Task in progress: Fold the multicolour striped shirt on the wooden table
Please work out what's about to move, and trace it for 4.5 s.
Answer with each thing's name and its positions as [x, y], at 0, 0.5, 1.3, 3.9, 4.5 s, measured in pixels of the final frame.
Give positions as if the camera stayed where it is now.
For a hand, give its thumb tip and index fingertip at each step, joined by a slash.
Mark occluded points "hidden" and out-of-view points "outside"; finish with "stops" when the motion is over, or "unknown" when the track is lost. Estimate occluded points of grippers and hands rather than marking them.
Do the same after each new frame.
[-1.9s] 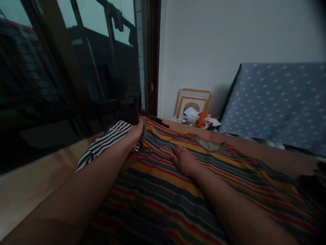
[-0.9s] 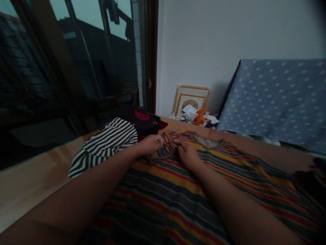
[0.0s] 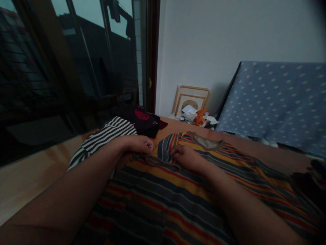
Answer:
multicolour striped shirt: [186, 187] [186, 189] [186, 189] [209, 213] [209, 213]
left hand: [149, 155]/[150, 155] [155, 160]/[156, 157] [169, 170]/[168, 162] [184, 178]/[180, 169] [184, 178]/[180, 168]
right hand: [176, 157]/[173, 159] [178, 154]/[178, 155] [179, 151]/[179, 151] outside outside

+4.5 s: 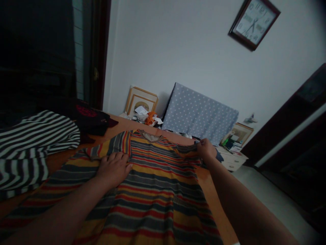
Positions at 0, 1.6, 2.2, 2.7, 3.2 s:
multicolour striped shirt: [148, 182] [140, 181] [142, 187] [141, 198] [132, 214]
left hand: [131, 164]/[129, 159] [131, 166]/[129, 159] [114, 142]/[117, 149] [101, 150]/[104, 154] outside
right hand: [200, 143]/[201, 144] [182, 192]/[179, 188] unknown

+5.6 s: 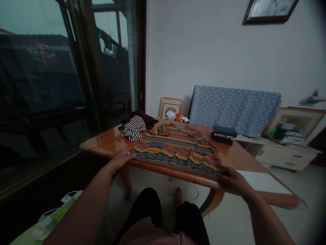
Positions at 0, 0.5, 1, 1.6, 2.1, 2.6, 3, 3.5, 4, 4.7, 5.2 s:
right hand: [221, 176]/[218, 168] [221, 176]/[219, 168] [221, 171]/[219, 167] [166, 166]/[164, 163] [155, 163]/[155, 164] [154, 161]/[154, 162] [155, 159]/[155, 161] [156, 161]/[155, 161] [152, 162]/[153, 164] [200, 156]/[198, 158] [212, 170]/[211, 170]

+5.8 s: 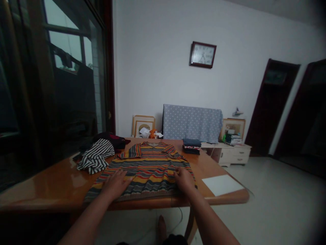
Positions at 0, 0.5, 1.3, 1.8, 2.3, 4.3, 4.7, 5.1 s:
right hand: [177, 173]/[176, 173] [177, 178]/[177, 179] [176, 179]/[177, 175] [177, 180]/[177, 175] [177, 179]/[177, 176] [186, 175]/[186, 174] [182, 173]/[182, 173] [179, 178]/[181, 183]

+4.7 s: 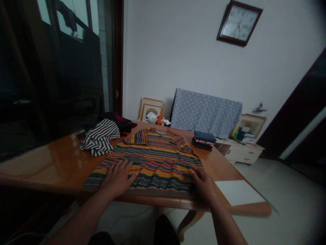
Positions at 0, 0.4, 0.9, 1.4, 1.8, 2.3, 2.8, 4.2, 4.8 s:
multicolour striped shirt: [153, 159] [154, 159] [154, 159] [154, 158] [156, 160] [158, 158] [159, 156] [159, 158] [158, 162]
left hand: [136, 174]/[131, 163] [136, 174]/[131, 164] [136, 174]/[131, 163] [137, 173]/[131, 163] [135, 161]/[133, 161] [138, 133]/[138, 134] [150, 129]/[148, 128] [148, 127]/[143, 129] [150, 132]/[147, 130]
right hand: [193, 172]/[193, 170] [189, 176]/[190, 181] [190, 175]/[190, 180] [190, 176]/[191, 180] [187, 178]/[187, 180] [185, 147]/[184, 150] [181, 141]/[179, 142] [180, 136]/[180, 137] unknown

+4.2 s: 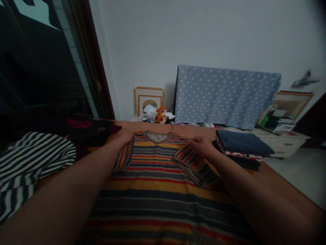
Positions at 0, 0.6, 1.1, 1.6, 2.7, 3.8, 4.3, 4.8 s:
multicolour striped shirt: [155, 191] [155, 192] [155, 193] [151, 201] outside outside outside outside
left hand: [135, 132]/[130, 134] [140, 139]/[135, 136] [140, 140]/[136, 139] [128, 141]/[129, 142] outside unknown

